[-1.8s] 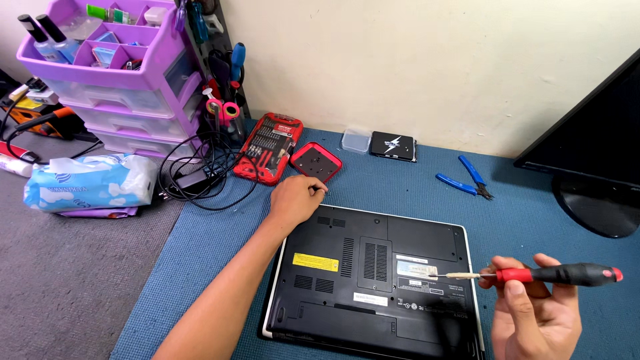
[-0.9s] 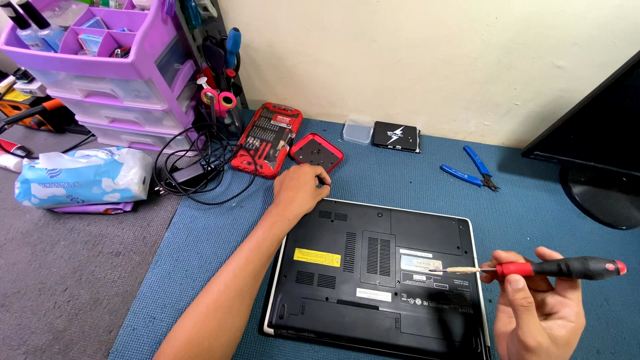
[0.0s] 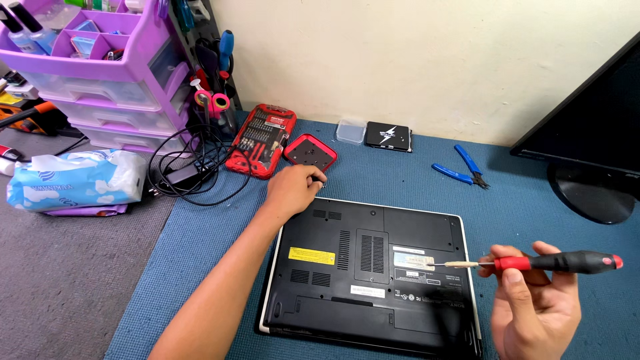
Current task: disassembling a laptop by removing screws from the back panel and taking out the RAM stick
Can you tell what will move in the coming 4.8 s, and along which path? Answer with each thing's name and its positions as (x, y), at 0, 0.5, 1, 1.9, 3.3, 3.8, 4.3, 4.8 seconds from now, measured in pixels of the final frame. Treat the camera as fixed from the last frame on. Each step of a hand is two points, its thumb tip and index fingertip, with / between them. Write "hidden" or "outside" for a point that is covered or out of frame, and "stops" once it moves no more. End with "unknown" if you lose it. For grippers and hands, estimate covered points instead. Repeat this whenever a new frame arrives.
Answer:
red and black screwdriver: (533, 263) (535, 262) (538, 262) (577, 326) (542, 359) (531, 355) (544, 353) outside
left hand: (320, 183)/(325, 183) (312, 184)/(321, 188) (314, 182)/(327, 185) outside/(472, 334) outside/(482, 341) outside/(478, 342) outside/(549, 356) outside
right hand: (514, 274)/(536, 247) (516, 274)/(539, 246) (519, 270)/(545, 245) (559, 336)/(585, 308) outside (504, 358)/outside (504, 355)/outside outside

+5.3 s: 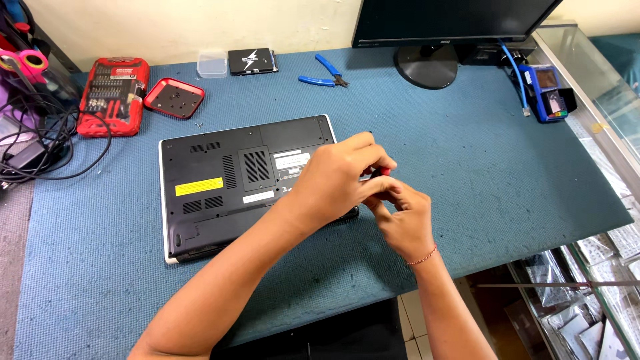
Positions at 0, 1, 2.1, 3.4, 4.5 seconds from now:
red and black screwdriver: (376, 175) (377, 189) (369, 178) (374, 178) (365, 187)
left hand: (394, 181)/(385, 174) (386, 180)/(400, 182) (390, 170)/(360, 174) (388, 179)/(378, 171) (372, 182)/(378, 179)

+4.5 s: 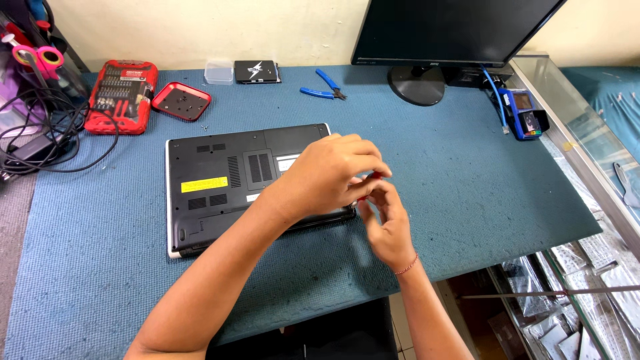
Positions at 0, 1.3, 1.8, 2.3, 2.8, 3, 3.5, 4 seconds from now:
left hand: (376, 180)/(381, 176) (372, 176)/(381, 179) (389, 180)/(368, 172) (372, 182)/(394, 170) (397, 194)/(376, 182) (394, 188)/(366, 179) (371, 182)/(393, 176) (386, 188)/(373, 179)
right hand: (362, 196)/(361, 183) (367, 196)/(364, 184) (353, 198)/(360, 197) (365, 198)/(365, 181) (350, 203)/(362, 191) (354, 196)/(365, 193) (362, 197)/(366, 182) (348, 204)/(357, 194)

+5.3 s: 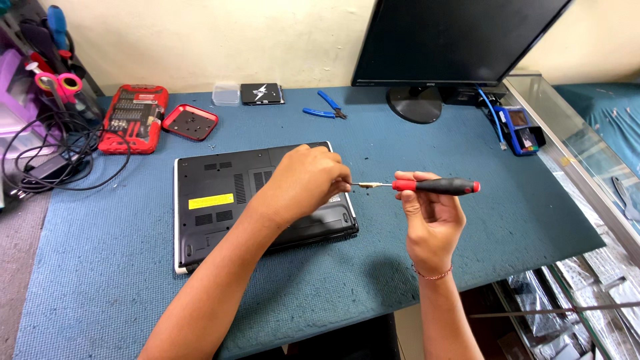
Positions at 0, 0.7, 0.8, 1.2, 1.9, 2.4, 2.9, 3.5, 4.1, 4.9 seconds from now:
red and black screwdriver: (420, 186) (354, 132) (355, 133) (335, 151) (357, 138) (339, 150) (368, 138) (361, 141) (307, 176) (290, 197)
black laptop with white trim: (264, 205) (264, 205) (264, 205) (264, 205) (264, 205) (268, 200) (262, 196) (263, 195) (279, 217) (279, 217)
left hand: (343, 192)/(343, 185) (206, 130)/(206, 126) (206, 132)/(205, 128) (211, 147)/(210, 139) (228, 130)/(226, 128) (260, 157)/(250, 148) (256, 131)/(238, 129) (256, 130)/(233, 129) (264, 163)/(251, 156) (270, 167)/(258, 162)
right hand: (404, 188)/(414, 177) (343, 128)/(347, 124) (344, 135)/(350, 132) (329, 150)/(333, 144) (357, 136)/(358, 135) (335, 150)/(338, 146) (361, 133)/(374, 135) (357, 136)/(369, 140) (301, 187)/(309, 164) (281, 209)/(288, 190)

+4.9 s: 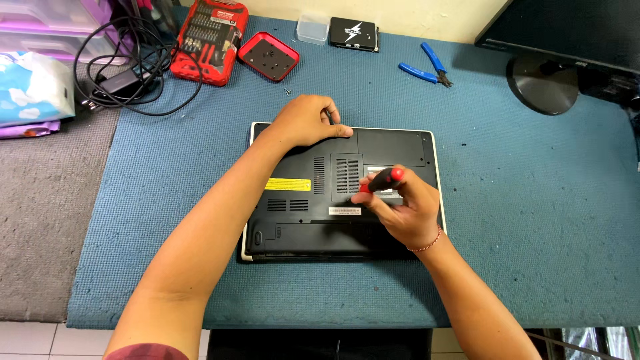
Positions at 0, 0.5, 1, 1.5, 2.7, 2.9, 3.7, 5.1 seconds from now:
red and black screwdriver: (376, 184) (373, 182) (370, 185) (365, 184) (369, 177) (371, 176) stops
left hand: (349, 134)/(336, 124) (402, 157)/(417, 152) (387, 179)/(404, 185) (387, 171)/(372, 173) (387, 180)/(402, 169) (387, 179)/(398, 172) (406, 182)/(363, 159) (398, 185)/(368, 159)
right hand: (361, 196)/(375, 175) (352, 194)/(363, 184) (357, 192)/(354, 186) (359, 185)/(353, 190) (371, 182)/(363, 176) (370, 184)/(363, 184) (358, 198)/(363, 184) (345, 199)/(358, 172)

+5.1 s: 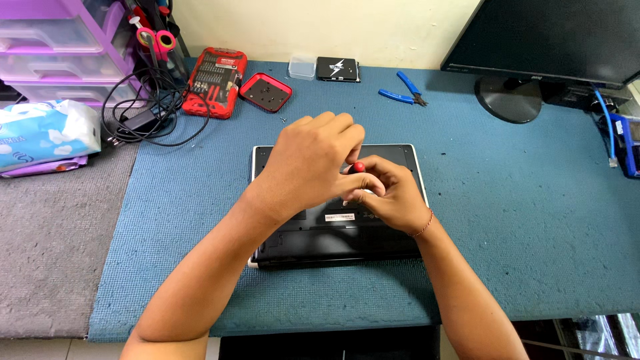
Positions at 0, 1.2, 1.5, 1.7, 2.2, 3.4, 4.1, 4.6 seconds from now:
left hand: (377, 180)/(349, 159) (368, 171)/(353, 170) (371, 168)/(352, 168) (376, 168)/(346, 171) (356, 167)/(369, 152) (370, 160)/(352, 150) (369, 162)/(351, 163) (387, 183)/(347, 166)
right hand: (336, 199)/(345, 176) (341, 207)/(348, 177) (338, 207)/(353, 188) (343, 197)/(346, 187) (350, 182)/(339, 175) (345, 190)/(341, 184) (356, 191)/(346, 176) (343, 201)/(351, 186)

